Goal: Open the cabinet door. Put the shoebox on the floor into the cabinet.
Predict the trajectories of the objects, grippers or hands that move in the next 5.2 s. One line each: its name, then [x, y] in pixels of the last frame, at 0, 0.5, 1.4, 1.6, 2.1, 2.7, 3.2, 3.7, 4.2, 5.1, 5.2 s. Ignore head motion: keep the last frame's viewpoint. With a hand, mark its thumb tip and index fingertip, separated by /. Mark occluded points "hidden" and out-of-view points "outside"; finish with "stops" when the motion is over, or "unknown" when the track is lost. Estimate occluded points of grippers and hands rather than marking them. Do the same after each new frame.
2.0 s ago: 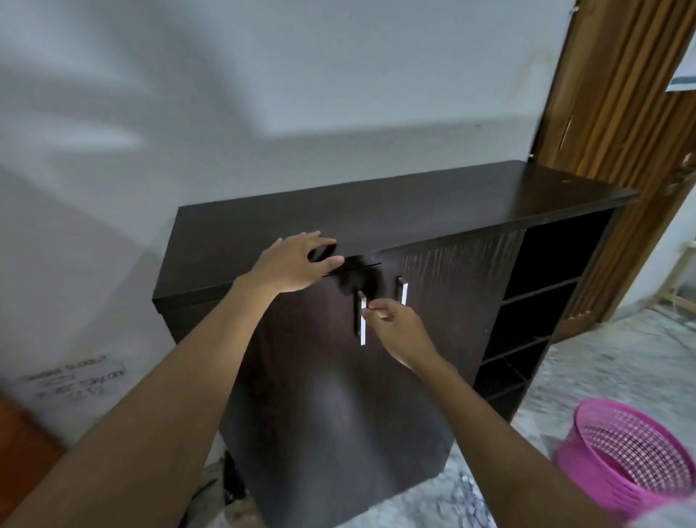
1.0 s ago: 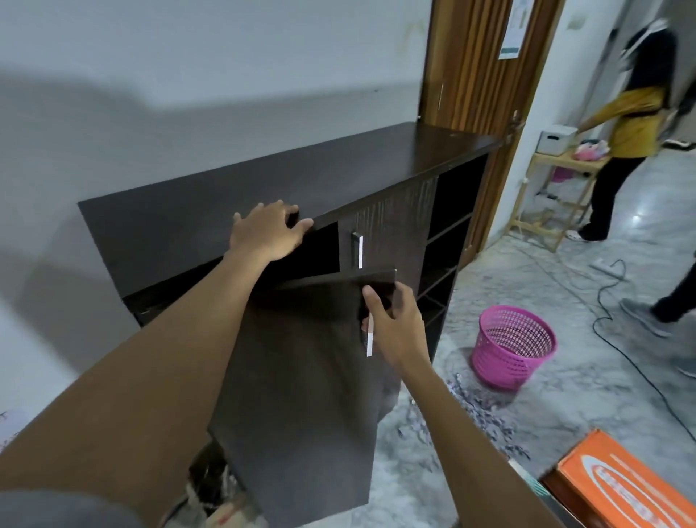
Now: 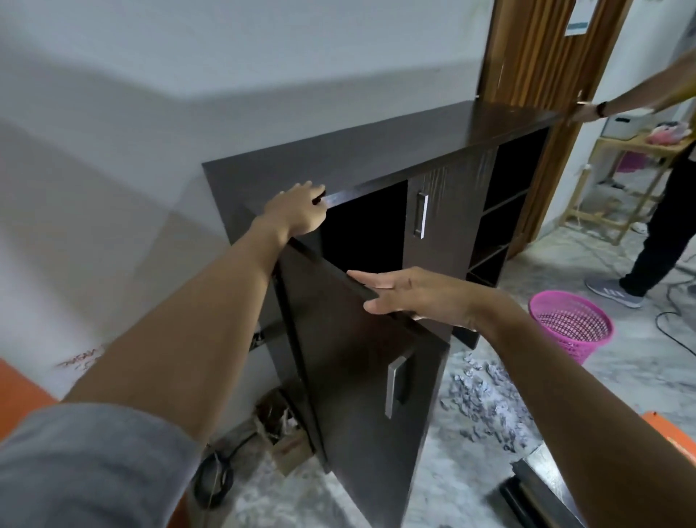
dark cabinet door: [364, 381] [298, 259] stops
dark cabinet door: [444, 245] [444, 245] [443, 260] [441, 259] [455, 267] [460, 280] [498, 291] [507, 289] [509, 292] [491, 351] [491, 351]
left hand: [322, 201]/[321, 183] [325, 199]/[323, 184] [414, 166]/[407, 156] [413, 165]/[406, 156] [415, 164]/[407, 157] [417, 163]/[409, 155] [438, 158]/[431, 153] [465, 156]/[458, 146] [468, 158]/[458, 146] [649, 370]/[654, 385] [647, 406]/[641, 405]
right hand: [368, 306]/[348, 273] [346, 284]/[334, 253] [424, 190]/[423, 194] [420, 196]/[420, 201] [449, 203]/[464, 175] [465, 207]/[474, 184] [577, 199]/[576, 182] [575, 205]/[616, 168] [581, 202]/[610, 171] outside outside

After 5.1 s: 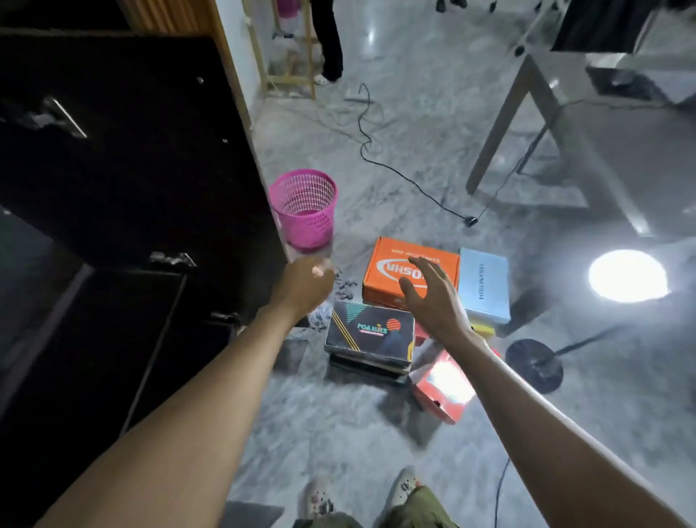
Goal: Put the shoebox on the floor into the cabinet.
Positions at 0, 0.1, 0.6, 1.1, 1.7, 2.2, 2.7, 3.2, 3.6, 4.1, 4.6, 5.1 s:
black Foamies shoebox: [371, 332] [371, 332] [371, 325] [370, 312] [339, 324] [266, 342] [202, 384] [176, 418] [168, 427] [154, 428] [141, 434] [158, 440]
left hand: [330, 270]/[338, 283] [349, 292]/[348, 288] [358, 340]/[340, 328] [339, 341]/[333, 338] [310, 362]/[306, 359] [241, 395]/[222, 396] [186, 430]/[172, 440] [173, 458]/[160, 473] [178, 454]/[150, 473] [174, 454]/[139, 464] [161, 463]/[123, 469] [169, 432]/[160, 433]
right hand: [402, 280]/[409, 261] [412, 297]/[417, 280] [398, 356]/[412, 349] [398, 357]/[413, 349] [369, 364]/[382, 349] [298, 361]/[303, 338] [229, 373]/[226, 360] [203, 397]/[199, 381] [192, 405]/[198, 376] [184, 427]/[177, 399] [168, 437]/[157, 413] [183, 410]/[178, 399]

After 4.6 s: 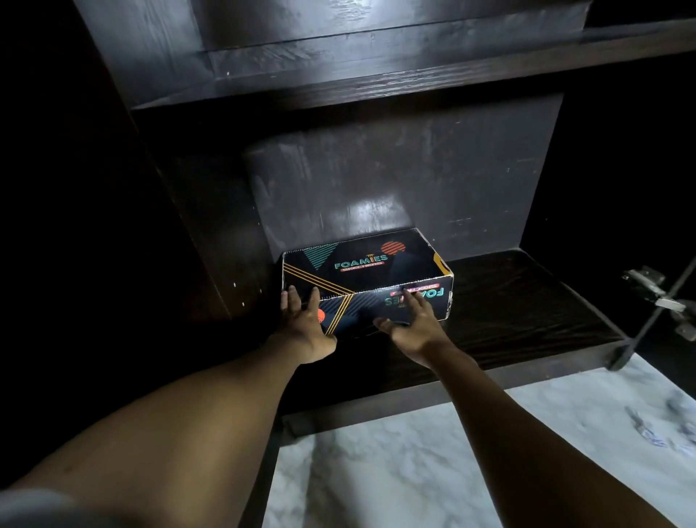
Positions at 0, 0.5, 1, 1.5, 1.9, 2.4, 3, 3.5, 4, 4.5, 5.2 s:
black Foamies shoebox: [365, 279] [367, 297] stops
tan cardboard shoebox: hidden hidden hidden hidden hidden hidden outside outside [465, 267] [378, 262] [354, 240]
left hand: [333, 336]/[313, 284] [389, 302]/[379, 293] outside/[673, 387] unknown
right hand: [375, 321]/[401, 287] [441, 300]/[451, 285] outside unknown

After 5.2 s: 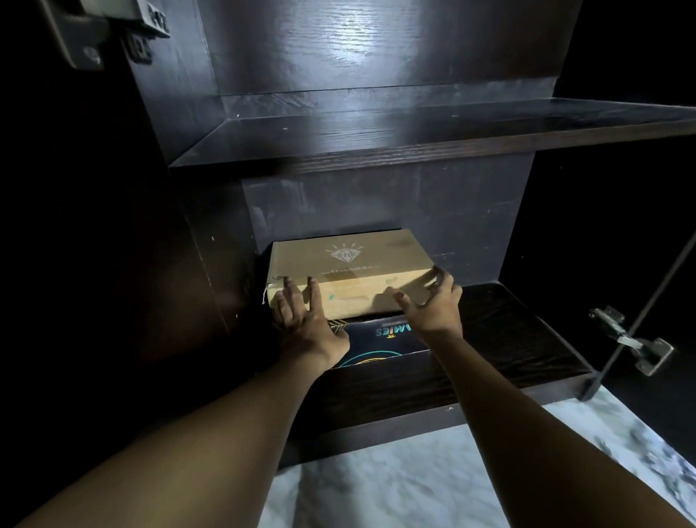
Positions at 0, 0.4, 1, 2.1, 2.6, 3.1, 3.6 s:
left hand: [340, 326]/[309, 273] [339, 323]/[309, 272] [481, 271]/[461, 245] unknown
right hand: [393, 291]/[433, 273] [396, 290]/[412, 275] [546, 249]/[559, 246] unknown

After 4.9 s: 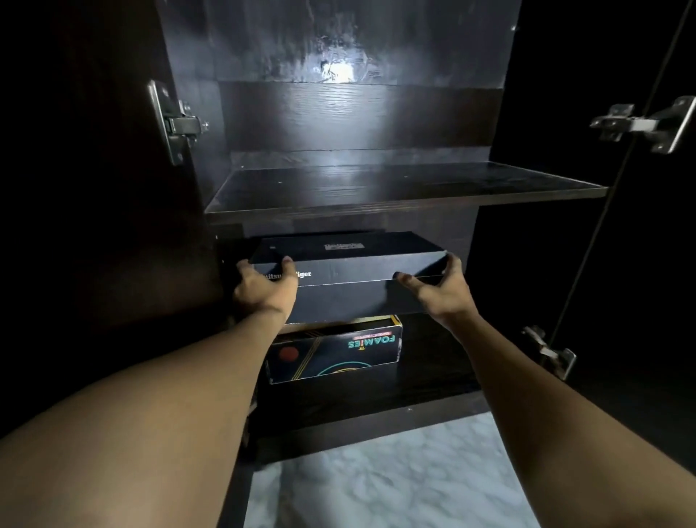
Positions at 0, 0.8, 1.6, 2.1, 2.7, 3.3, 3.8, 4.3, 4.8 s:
dark Onitsuka Tiger shoebox: [348, 274] [332, 259] [320, 258] stops
left hand: [284, 256]/[250, 261] [298, 285]/[267, 247] [385, 276]/[380, 259] [683, 448]/[661, 425] unknown
right hand: [396, 276]/[435, 254] [363, 284]/[400, 251] [439, 286]/[453, 270] outside unknown

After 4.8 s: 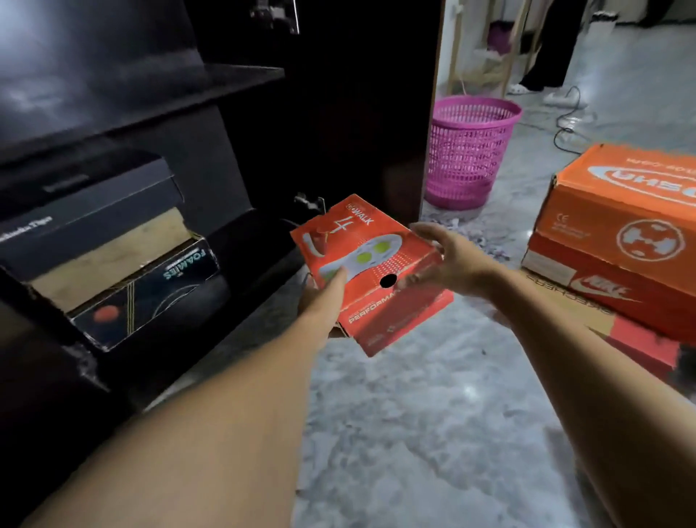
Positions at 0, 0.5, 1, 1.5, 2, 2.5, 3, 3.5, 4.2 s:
red GoWalk shoebox: [368, 270] [288, 207] [284, 236] [272, 222] [261, 213] stops
left hand: [348, 268]/[337, 271] [280, 197]/[266, 207] [278, 238]/[269, 239] [282, 242]/[262, 228] [271, 233]/[253, 227] [275, 234]/[256, 230] [355, 229]/[355, 234] [557, 263]/[552, 267] [650, 429]/[631, 431]
right hand: [401, 291]/[408, 231] [309, 211]/[307, 175] [311, 242]/[304, 215] [299, 227]/[308, 210] [279, 229]/[295, 219] [293, 227]/[303, 216] [376, 218]/[385, 206] [593, 314]/[611, 312] outside

